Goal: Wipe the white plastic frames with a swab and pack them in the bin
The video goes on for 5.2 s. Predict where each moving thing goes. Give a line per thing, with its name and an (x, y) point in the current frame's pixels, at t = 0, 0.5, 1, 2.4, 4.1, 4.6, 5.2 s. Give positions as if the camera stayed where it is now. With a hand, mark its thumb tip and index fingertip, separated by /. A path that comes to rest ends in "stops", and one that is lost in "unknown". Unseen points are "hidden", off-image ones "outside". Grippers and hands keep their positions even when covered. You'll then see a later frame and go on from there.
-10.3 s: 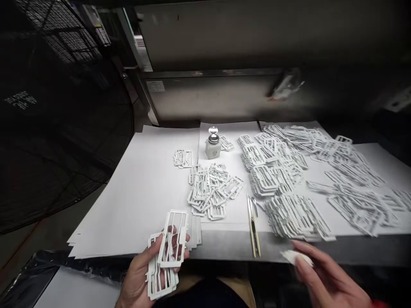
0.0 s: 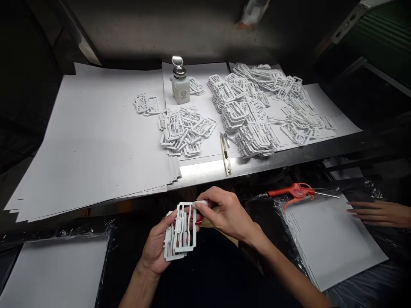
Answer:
stack of white plastic frames: (180, 232) (185, 224) (183, 228) (187, 222) hidden hidden (173, 215)
white cotton swab: (202, 204) (206, 229) (188, 246) (212, 211) hidden hidden (210, 200)
left hand: (179, 211)/(190, 209) (183, 206)/(194, 201) (181, 210)/(193, 205) (188, 203)/(198, 204) unknown
right hand: (201, 203)/(198, 206) (205, 229)/(200, 231) (191, 248)/(186, 246) (204, 199)/(205, 204) unknown

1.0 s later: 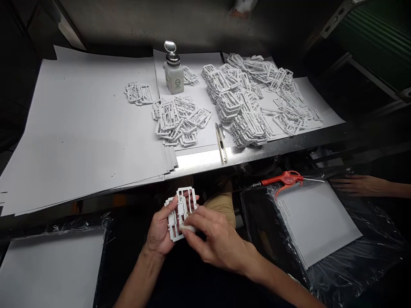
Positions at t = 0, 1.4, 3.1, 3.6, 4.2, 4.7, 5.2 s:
stack of white plastic frames: (182, 214) (185, 209) hidden hidden (172, 201) (177, 205) (176, 204)
white cotton swab: (187, 228) (210, 196) hidden hidden (208, 185) (188, 166) (202, 166)
left hand: (179, 197)/(191, 193) (186, 191)/(195, 192) unknown
right hand: (191, 230)/(186, 229) (202, 186)/(203, 191) unknown

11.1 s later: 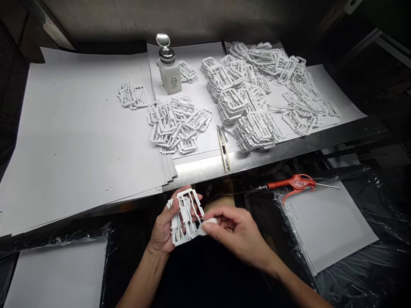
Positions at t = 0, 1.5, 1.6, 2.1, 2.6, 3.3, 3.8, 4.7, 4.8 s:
stack of white plastic frames: (185, 217) (158, 223) (156, 223) (147, 220) (172, 227) (178, 231) (178, 226) stops
white cotton swab: (207, 226) hidden hidden (186, 172) (202, 237) (173, 195) (194, 195) (201, 232) (201, 235)
single white plastic frame: hidden (161, 115) (161, 115) (157, 151) (176, 210) (181, 221) (182, 211) (182, 208) (184, 206)
left hand: (180, 197)/(188, 187) (155, 198)/(161, 185) (156, 200)/(160, 187) (148, 195)/(154, 183) (166, 205)/(178, 190) (172, 208)/(180, 202) (172, 202)/(180, 193) (172, 201)/(180, 189) (177, 200)/(181, 189)
right hand: (203, 225)/(202, 223) (188, 154)/(189, 159) (178, 134)/(183, 140) (173, 160)/(179, 164) (192, 223)/(196, 227) (175, 198)/(169, 195) (194, 197)/(189, 195) (196, 220)/(199, 231) (196, 220)/(201, 231)

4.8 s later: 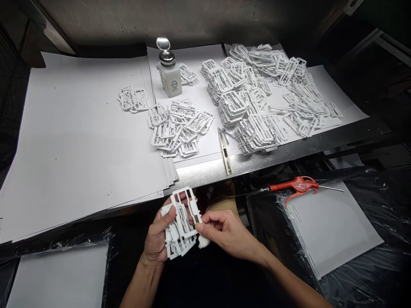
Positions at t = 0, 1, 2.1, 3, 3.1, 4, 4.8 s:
stack of white plastic frames: (179, 228) (182, 230) (183, 225) (141, 259) (126, 263) outside (110, 248)
white cotton swab: (204, 241) (197, 198) (209, 229) (164, 279) (149, 283) hidden (144, 262)
single white plastic frame: (186, 212) (187, 224) (188, 216) hidden hidden hidden hidden
left hand: (179, 206)/(183, 193) (178, 212)/(185, 208) (178, 204)/(190, 196) (131, 233)/(146, 213) (105, 247)/(120, 224) (55, 307)/outside (114, 253)/(113, 249)
right hand: (198, 226)/(204, 237) (197, 200)/(192, 201) (207, 225)/(207, 230) (147, 264)/(160, 267) (130, 271)/(148, 271) (127, 267)/(144, 244) (128, 257)/(147, 240)

